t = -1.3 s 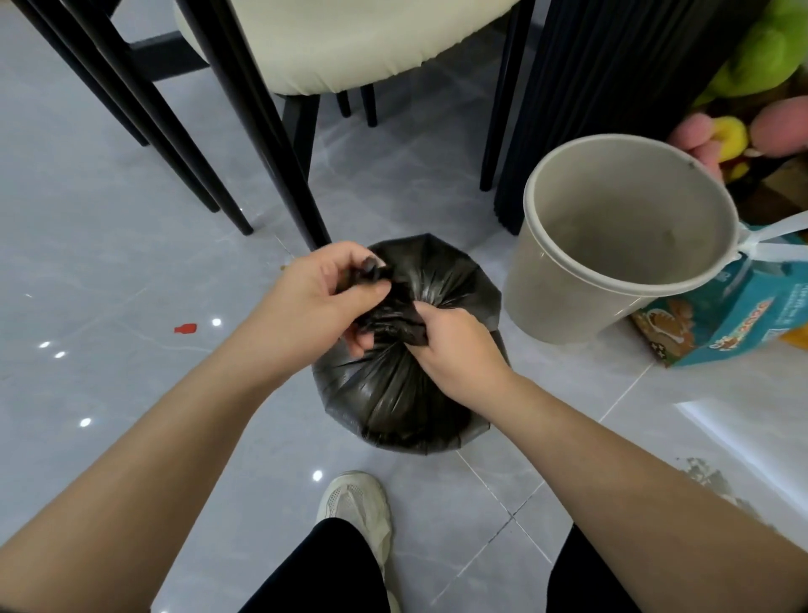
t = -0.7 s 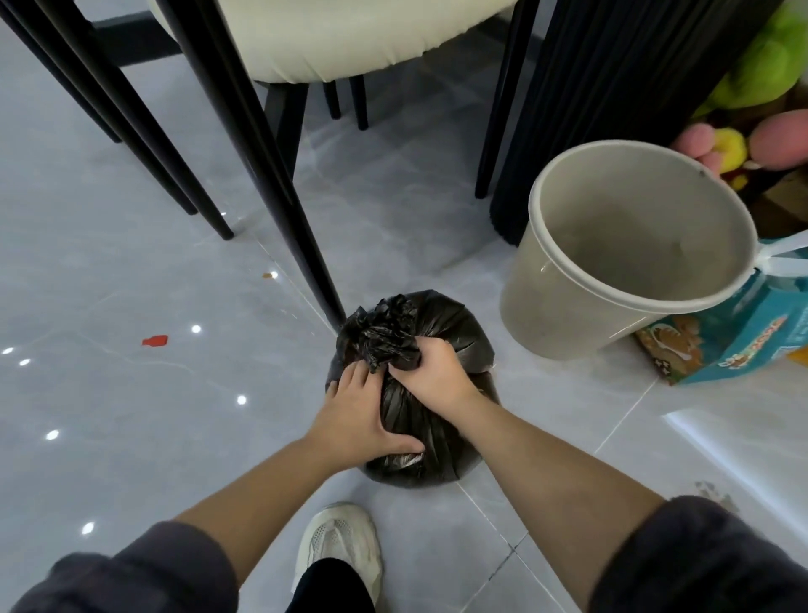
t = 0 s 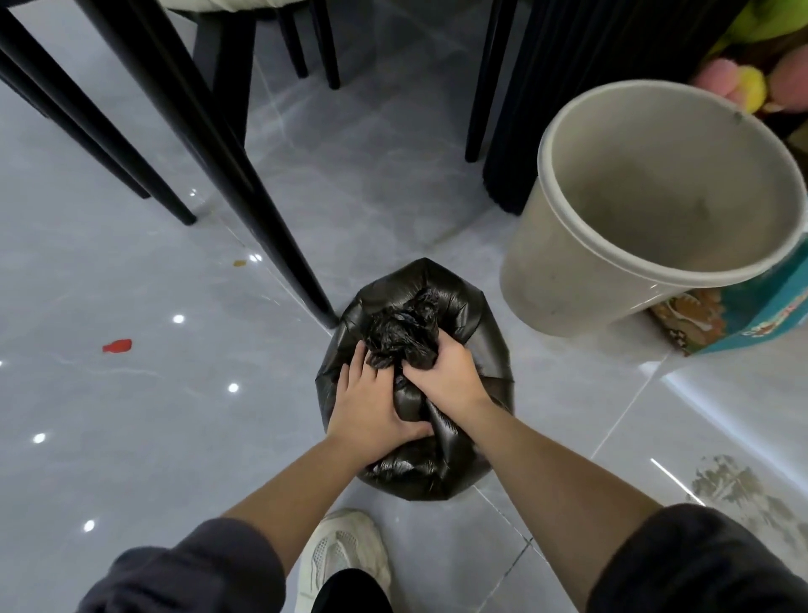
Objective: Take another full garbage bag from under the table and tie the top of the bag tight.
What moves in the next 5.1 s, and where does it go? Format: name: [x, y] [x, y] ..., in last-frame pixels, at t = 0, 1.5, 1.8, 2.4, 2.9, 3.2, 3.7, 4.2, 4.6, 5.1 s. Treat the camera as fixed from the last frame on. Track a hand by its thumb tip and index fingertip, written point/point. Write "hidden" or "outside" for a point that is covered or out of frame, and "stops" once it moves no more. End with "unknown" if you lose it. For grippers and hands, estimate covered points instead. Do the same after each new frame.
full black garbage bag: [415, 379] [498, 397] [502, 420] [492, 439] [535, 495] [536, 490] [499, 460] [506, 439] [470, 417] [455, 361]
left hand: [438, 424]/[394, 338] [485, 355]/[470, 316] [485, 361]/[477, 362] [471, 334]/[499, 293] [545, 402]/[555, 369] [533, 379]/[546, 359] [518, 352]/[519, 337] [544, 392]/[533, 341] [493, 381]/[499, 355] [464, 387]/[396, 302]
right hand: [399, 358]/[407, 333] [425, 306]/[449, 321] [453, 287]/[461, 308] [487, 252]/[488, 266] [457, 268]/[467, 305] [443, 288]/[444, 301] [454, 306]/[441, 332] [473, 262]/[483, 278] [433, 326]/[449, 316] [475, 224]/[472, 270]

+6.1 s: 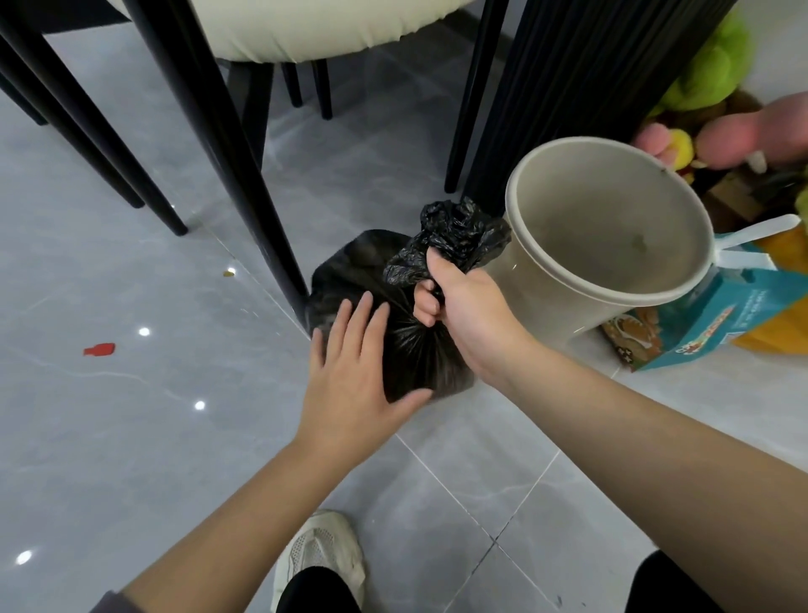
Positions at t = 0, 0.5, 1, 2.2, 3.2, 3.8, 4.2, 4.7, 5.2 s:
full black garbage bag: [394, 316] [414, 364] [407, 331] [416, 355] [423, 380] [448, 400] [482, 428] [434, 337] [415, 340]
left hand: [416, 382]/[382, 306] [382, 345]/[355, 290] [389, 348]/[358, 283] [365, 337]/[331, 275] [393, 332]/[394, 246] [391, 311]/[386, 325] [387, 326]/[406, 311] [402, 335]/[404, 356] [444, 376]/[429, 395]
right hand: [427, 249]/[439, 287] [426, 250]/[438, 283] [428, 248]/[438, 280] [424, 253]/[427, 285] [412, 280]/[411, 301] [416, 318]/[416, 342] [407, 320]/[419, 345] [444, 320]/[453, 323] [451, 315]/[440, 314]

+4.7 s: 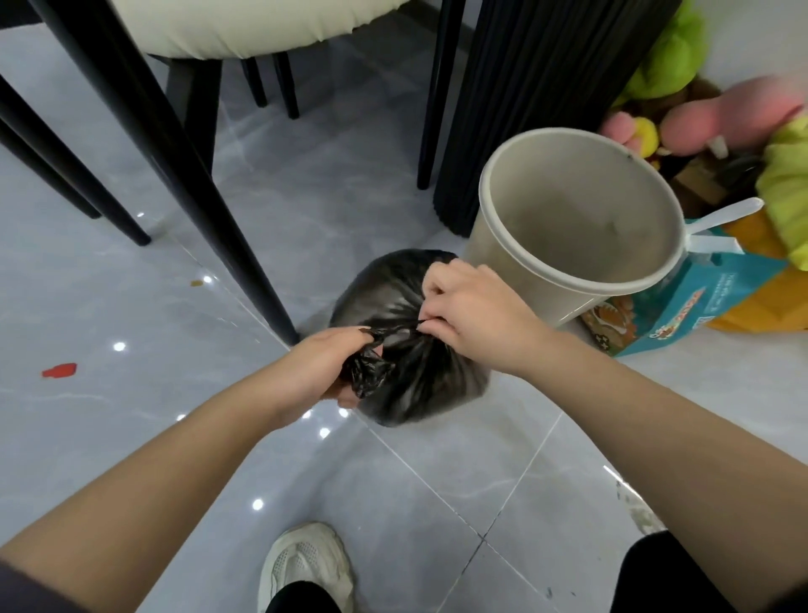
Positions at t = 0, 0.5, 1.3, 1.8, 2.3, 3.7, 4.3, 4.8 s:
full black garbage bag: [407, 339] [389, 342] [400, 399] [419, 401] [413, 372] [402, 353] [395, 366] [407, 336]
left hand: [373, 339]/[376, 361] [421, 377]/[406, 398] [423, 315]/[444, 315] [404, 308]/[411, 309] [396, 294]/[403, 296] [407, 288]/[412, 294] [398, 297]/[402, 292] [401, 299]/[401, 295]
right hand: [416, 321]/[427, 323] [425, 315]/[413, 315] [430, 366]/[423, 374] [422, 339]/[413, 344] [428, 321]/[420, 315] [415, 291]/[413, 288] [404, 300]/[406, 309] [423, 300]/[414, 300]

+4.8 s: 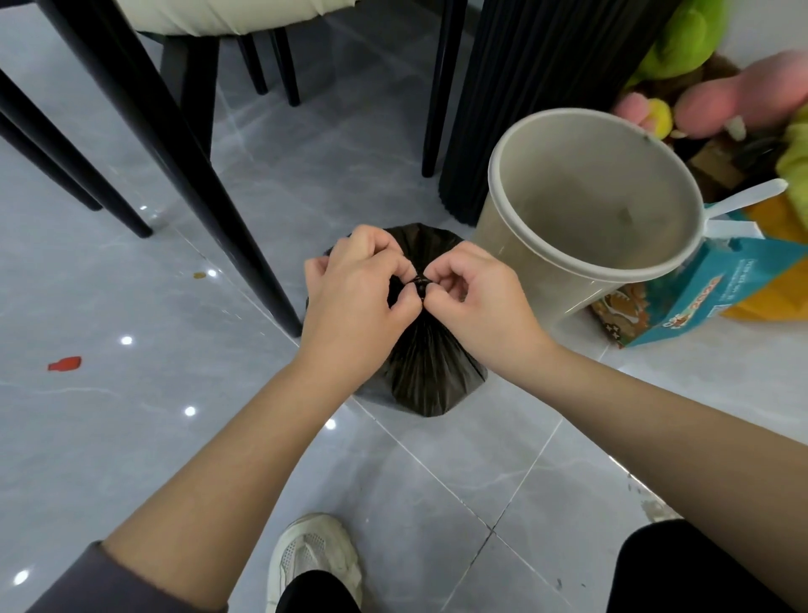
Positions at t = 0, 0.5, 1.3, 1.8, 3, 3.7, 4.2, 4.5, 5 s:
full black garbage bag: [414, 326] [415, 357] [422, 369] [405, 346] [429, 358] [433, 353] [437, 350] [437, 354] [434, 362]
left hand: [408, 288]/[408, 284] [409, 275]/[412, 277] [411, 288]/[424, 271] [413, 295]/[413, 303] [440, 295]/[439, 308] [428, 304]/[432, 308] [438, 313]/[446, 301] [451, 325]/[455, 314] [445, 300]/[452, 298]
right hand: [431, 289]/[422, 289] [425, 282]/[416, 291] [432, 292]/[425, 301] [426, 290]/[418, 291] [449, 297]/[446, 299] [445, 300]/[443, 297] [455, 310]/[455, 310] [457, 311]/[453, 311] [454, 311]/[445, 308]

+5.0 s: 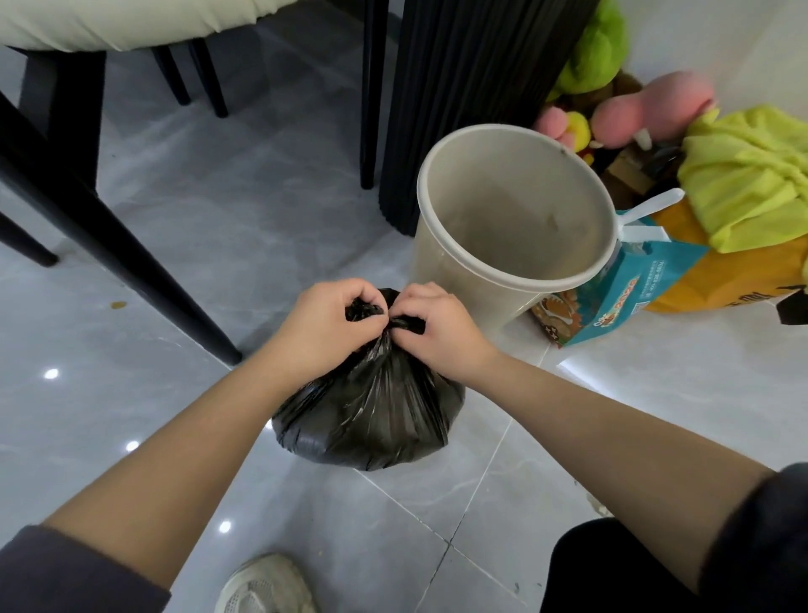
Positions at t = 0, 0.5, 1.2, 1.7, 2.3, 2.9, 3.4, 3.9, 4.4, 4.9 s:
full black garbage bag: [372, 386] [369, 346] [570, 62] hidden hidden hidden hidden hidden hidden outside
left hand: [379, 322]/[385, 319] [381, 311]/[388, 308] outside unknown
right hand: [391, 330]/[382, 328] [388, 316]/[375, 318] [584, 19]/[525, 38] unknown

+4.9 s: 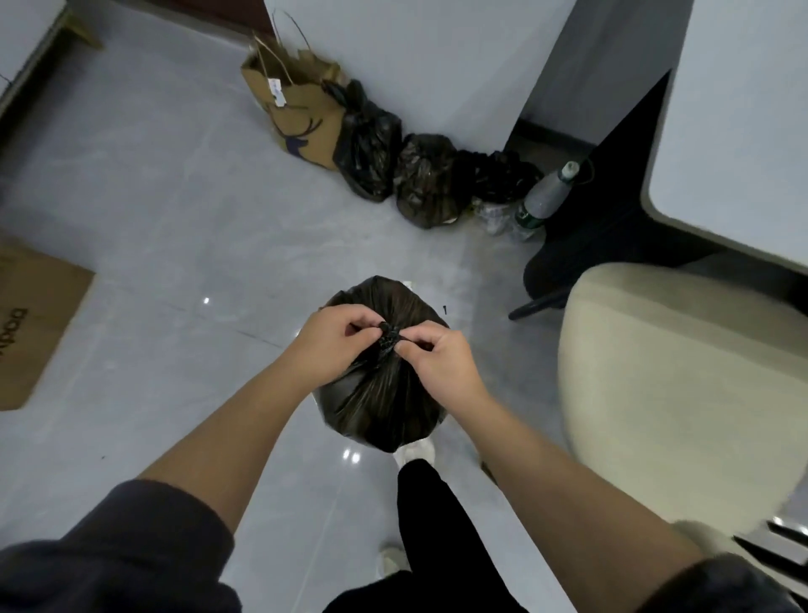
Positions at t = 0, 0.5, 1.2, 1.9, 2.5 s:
full black garbage bag: [380, 367] [368, 214] [380, 212] [386, 214] [390, 228]
left hand: [378, 331]/[388, 329] [369, 184]/[378, 185] [375, 195]/[379, 196] [375, 217]/[366, 193] [393, 232]/[381, 207]
right hand: [395, 343]/[390, 339] [383, 197]/[378, 190] [385, 203]/[384, 201] [406, 215]/[402, 198] [418, 234]/[411, 206]

